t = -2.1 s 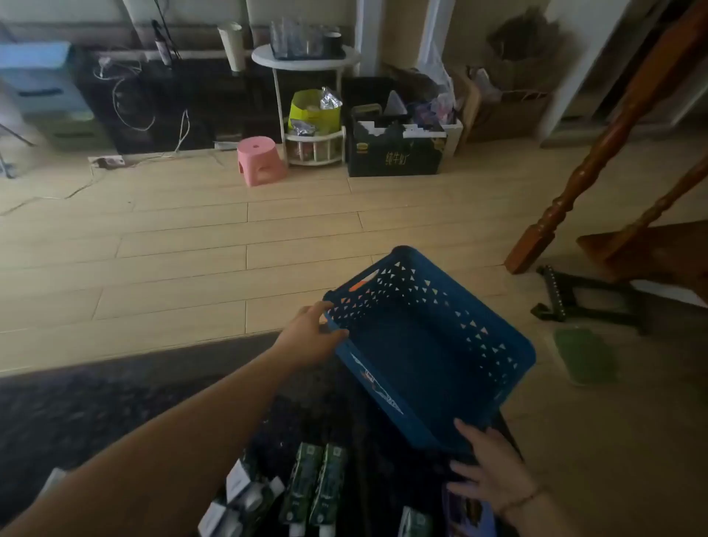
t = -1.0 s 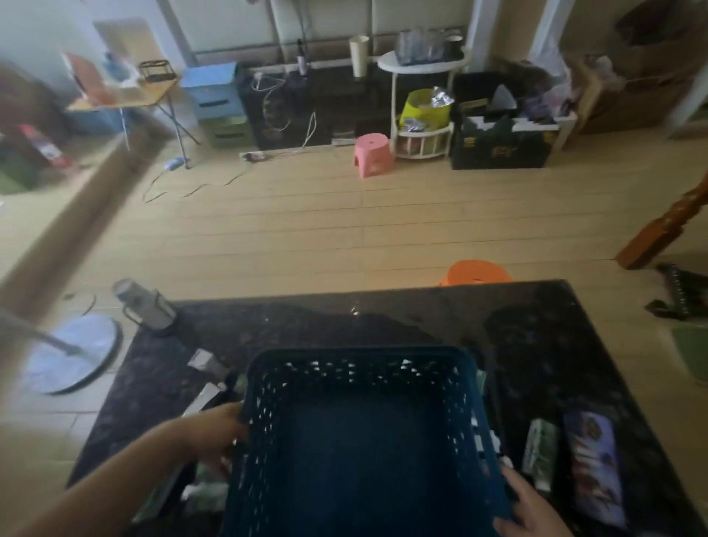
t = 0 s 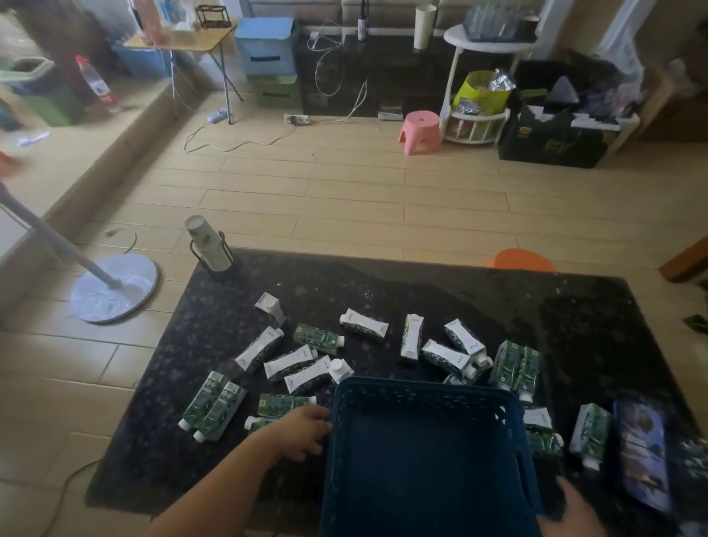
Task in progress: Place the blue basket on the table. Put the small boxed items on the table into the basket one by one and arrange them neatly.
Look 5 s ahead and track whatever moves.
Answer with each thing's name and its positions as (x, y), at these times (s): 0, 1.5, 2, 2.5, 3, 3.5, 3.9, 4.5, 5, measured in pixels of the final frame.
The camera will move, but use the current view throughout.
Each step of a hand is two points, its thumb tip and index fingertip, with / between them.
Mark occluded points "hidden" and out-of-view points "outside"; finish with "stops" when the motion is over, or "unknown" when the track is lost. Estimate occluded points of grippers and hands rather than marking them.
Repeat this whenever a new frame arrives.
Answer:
green and white drink carton: (340, 371) (330, 370) (384, 390) (358, 427) (352, 412) stops
green and white drink carton: (263, 424) (263, 424) (263, 424) (263, 424) (263, 424) (263, 424) (257, 423) (268, 426) (338, 420)
left hand: (327, 423)/(332, 413) (300, 374)/(296, 355) (379, 411)/(380, 363) (340, 443)/(341, 420) (340, 441)/(335, 416) (342, 428)/(341, 418) (250, 434)/(248, 431) (246, 471)/(221, 447) (334, 441)/(324, 404)
right hand: (526, 515)/(552, 478) (333, 363)/(332, 359) (358, 408)/(376, 359) (365, 442)/(357, 406) (361, 421)/(354, 391) (351, 427)/(352, 400) (251, 427)/(249, 405) (260, 440)/(238, 416) (304, 442)/(336, 390)

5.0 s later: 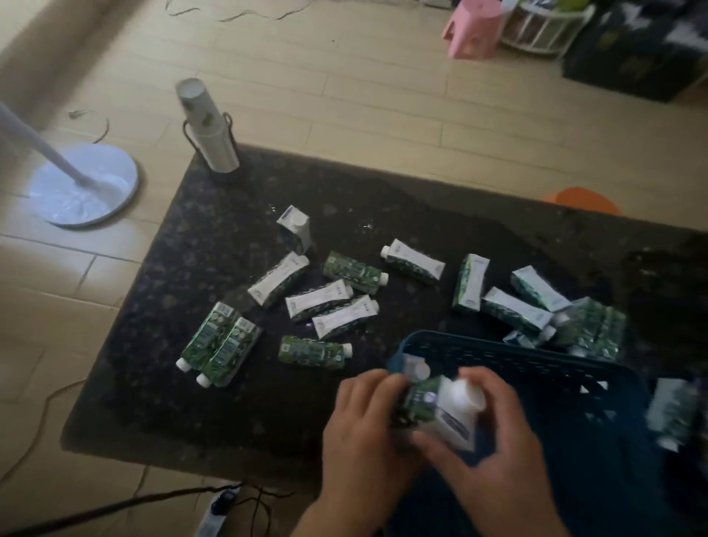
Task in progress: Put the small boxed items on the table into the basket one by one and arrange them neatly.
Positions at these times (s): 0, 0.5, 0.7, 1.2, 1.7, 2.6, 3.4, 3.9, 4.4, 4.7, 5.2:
green and white drink carton: (416, 369) (425, 371) (428, 371) (437, 373) (433, 369) (426, 361) (424, 362) stops
green and white drink carton: (438, 407) (465, 391) (454, 388) (465, 384) (459, 386) (447, 371) stops
green and white drink carton: (314, 352) (314, 352) (314, 352) (314, 352) (314, 352) (314, 352) (314, 352) (318, 349) (326, 350) (315, 361) (528, 381)
left hand: (427, 435)/(411, 379) (423, 374)/(420, 371) (427, 370)/(424, 376) (411, 399)/(422, 392) (421, 375)/(419, 369) (416, 374)/(417, 374) (421, 393)/(417, 377) (331, 366)/(322, 333) (320, 370)/(324, 335) (316, 353)/(309, 318) (511, 414)/(514, 341)
right hand: (415, 458)/(455, 370) (460, 410)/(465, 368) (449, 404)/(455, 369) (468, 385)/(475, 379) (452, 399)/(460, 358) (443, 386)/(450, 364) (451, 387)/(455, 363) (338, 346)/(331, 334) (334, 366)/(314, 325) (326, 358)/(315, 325) (524, 411)/(563, 346)

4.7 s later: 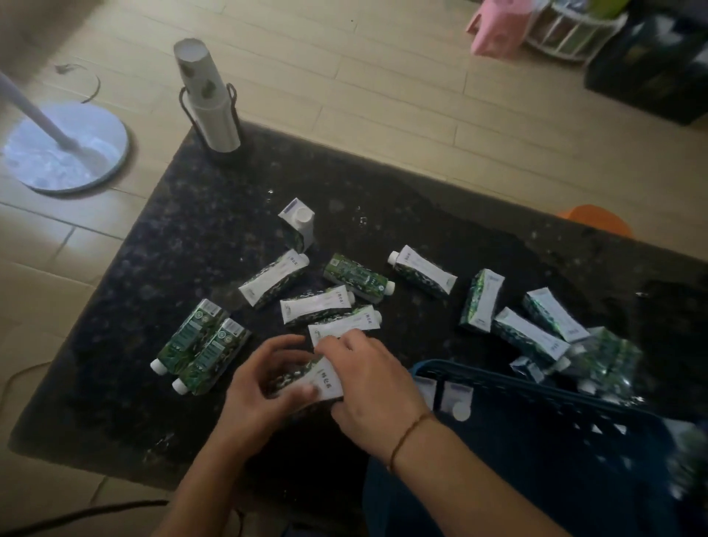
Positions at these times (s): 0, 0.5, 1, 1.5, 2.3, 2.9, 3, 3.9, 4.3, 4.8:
green and white drink carton: (311, 383) (569, 441) (494, 417) (484, 405) (489, 408) stops
green and white drink carton: (531, 338) (531, 338) (531, 338) (531, 338) (552, 346) (535, 348) (547, 342) (541, 444) (521, 427) (526, 419)
left hand: (315, 382)/(309, 337) (542, 481)/(551, 391) (428, 401)/(459, 336) (412, 400)/(468, 334) (602, 354)/(606, 333) (546, 344)/(554, 327) (554, 347)/(571, 325) (446, 411)/(424, 349) (407, 406)/(409, 366) (392, 371)/(371, 343)
right hand: (326, 386)/(316, 346) (567, 489)/(620, 412) (469, 426)/(504, 403) (467, 419)/(496, 393) (650, 381)/(649, 376) (584, 375)/(579, 342) (595, 369)/(600, 321) (521, 448)/(544, 422) (501, 440)/(513, 426) (542, 442)/(541, 443)

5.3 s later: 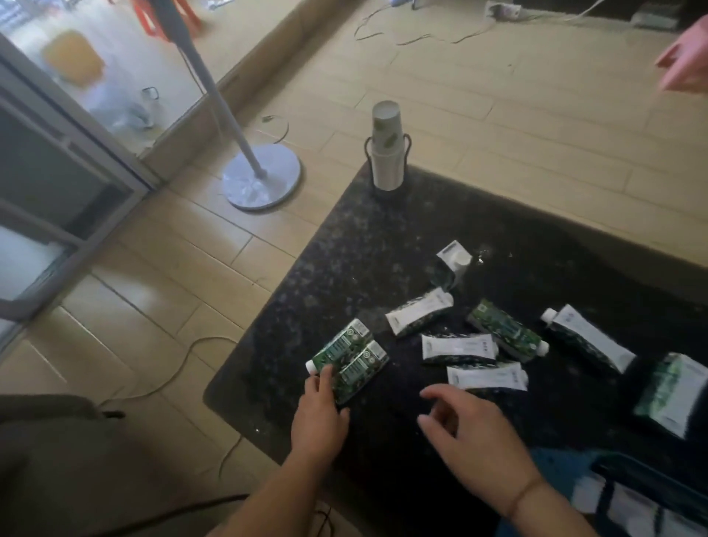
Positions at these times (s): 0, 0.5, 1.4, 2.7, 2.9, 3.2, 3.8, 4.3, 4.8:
green and white drink carton: (358, 372) (357, 413) outside outside stops
green and white drink carton: (338, 347) (338, 347) (338, 347) (338, 347) (338, 347) (342, 348) (360, 352) (535, 458) outside
left hand: (350, 406)/(330, 363) (373, 397)/(360, 406) outside (553, 385)/(557, 377) (397, 371)/(378, 349) (340, 373)/(306, 338) (347, 349)/(342, 354) (542, 512)/(526, 434) (603, 536)/(589, 504)
right hand: (416, 415)/(415, 395) (356, 426)/(360, 377) outside outside (559, 476)/(547, 470) (359, 383)/(360, 347) (342, 373)/(350, 334) (550, 492)/(574, 427) outside

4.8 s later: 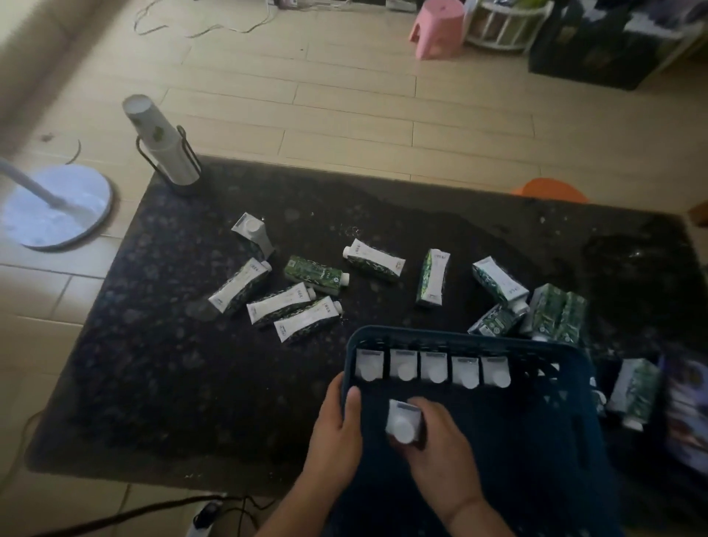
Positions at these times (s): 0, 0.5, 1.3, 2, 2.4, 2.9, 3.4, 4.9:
green and white drink carton: (405, 423) (366, 395) (367, 402) stops
green and white drink carton: (308, 320) (308, 320) (308, 320) (313, 314) (294, 341) (403, 390) (405, 415) (401, 398)
left hand: (358, 383)/(359, 369) (350, 388)/(351, 379) (336, 382)/(348, 378) (303, 328)/(301, 299) (299, 355)/(292, 337) (361, 386)/(387, 353) (357, 336)/(373, 326) (286, 308)/(277, 282)
right hand: (393, 435)/(405, 399) (373, 416)/(366, 387) (368, 417)/(372, 377) (359, 358)/(351, 327) (375, 343)/(368, 323) (392, 428)/(406, 357) (405, 436)/(395, 396) (373, 321)/(374, 288)

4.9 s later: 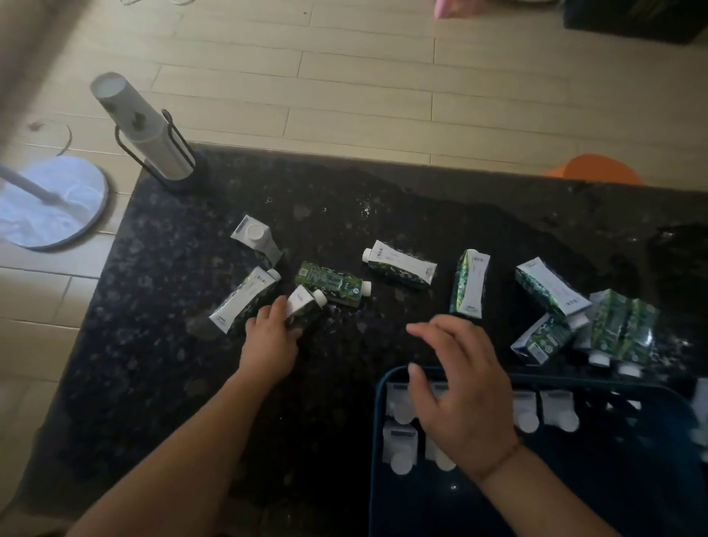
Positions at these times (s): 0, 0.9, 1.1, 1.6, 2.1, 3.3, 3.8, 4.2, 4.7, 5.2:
green and white drink carton: (294, 308) (537, 503) (494, 470) (479, 444) (488, 446) stops
green and white drink carton: outside outside outside outside outside outside outside outside (515, 449) (531, 456)
left hand: (298, 327)/(287, 296) (447, 379)/(452, 357) (433, 382)/(433, 350) (421, 391)/(427, 352) (500, 405)/(491, 368) outside outside (663, 536)/(623, 458) (510, 533)/(506, 477) (518, 504)/(521, 453)
right hand: (412, 365)/(413, 323) (510, 526)/(517, 467) (489, 511)/(484, 454) (487, 479)/(479, 441) (532, 498)/(533, 455) outside outside outside (520, 469)/(523, 423) (537, 476)/(530, 442)

